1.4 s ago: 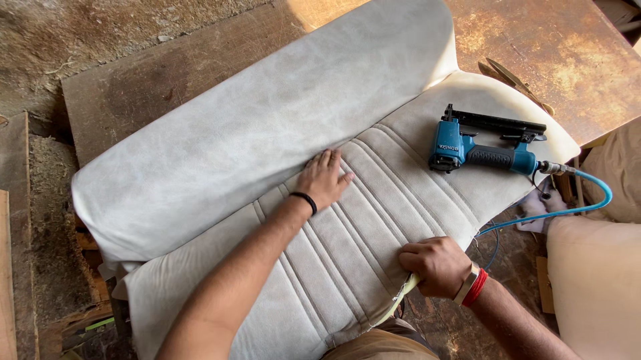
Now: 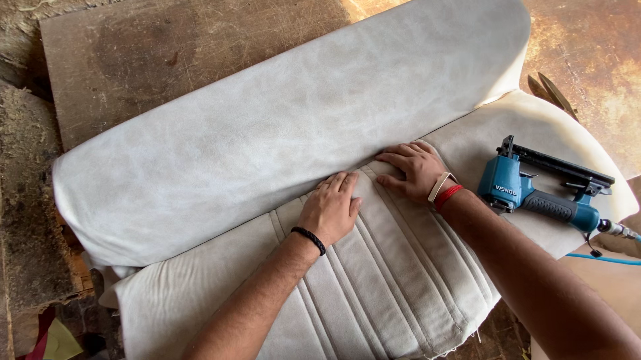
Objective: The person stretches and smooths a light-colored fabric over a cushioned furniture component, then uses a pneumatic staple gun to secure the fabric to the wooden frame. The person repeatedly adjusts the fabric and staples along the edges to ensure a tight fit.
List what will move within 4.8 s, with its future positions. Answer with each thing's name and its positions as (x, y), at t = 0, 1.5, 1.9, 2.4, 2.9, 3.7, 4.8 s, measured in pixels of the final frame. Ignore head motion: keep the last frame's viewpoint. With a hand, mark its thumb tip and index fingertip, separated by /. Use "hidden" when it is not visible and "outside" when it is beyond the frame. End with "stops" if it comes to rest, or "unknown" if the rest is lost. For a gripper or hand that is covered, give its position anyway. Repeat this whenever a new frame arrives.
blue pneumatic staple gun: (539, 190) (539, 190) (539, 190) (528, 176) (500, 351) (511, 317) (464, 320)
light grey pleated upholstery fabric: (371, 255) (358, 227) (354, 221) (360, 220) (364, 221) stops
left hand: (360, 199)/(353, 172) (371, 276)/(385, 256) (411, 278)/(409, 230) (403, 270)/(414, 225) (395, 275)/(414, 227) (444, 241)/(450, 207) (363, 292)/(364, 252)
right hand: (377, 180)/(378, 158) (406, 256)/(408, 278) (397, 253)/(388, 265) (467, 174)/(509, 137) (446, 318)/(465, 284) (462, 303)/(463, 295) (421, 305)/(428, 305)

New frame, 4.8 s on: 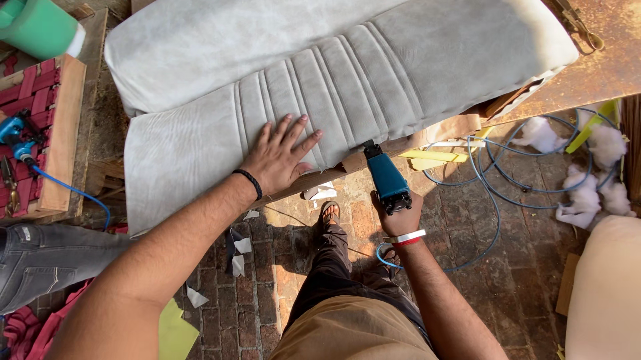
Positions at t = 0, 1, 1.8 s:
blue pneumatic staple gun: (388, 179) (317, 208) (272, 109)
light grey pleated upholstery fabric: (316, 100) (297, 115) (303, 91)
left hand: (312, 165)/(317, 129) (265, 203)/(271, 146) (169, 182)/(175, 183)
right hand: (373, 194)/(383, 198) (312, 219)/(324, 224) (256, 140)/(251, 115)

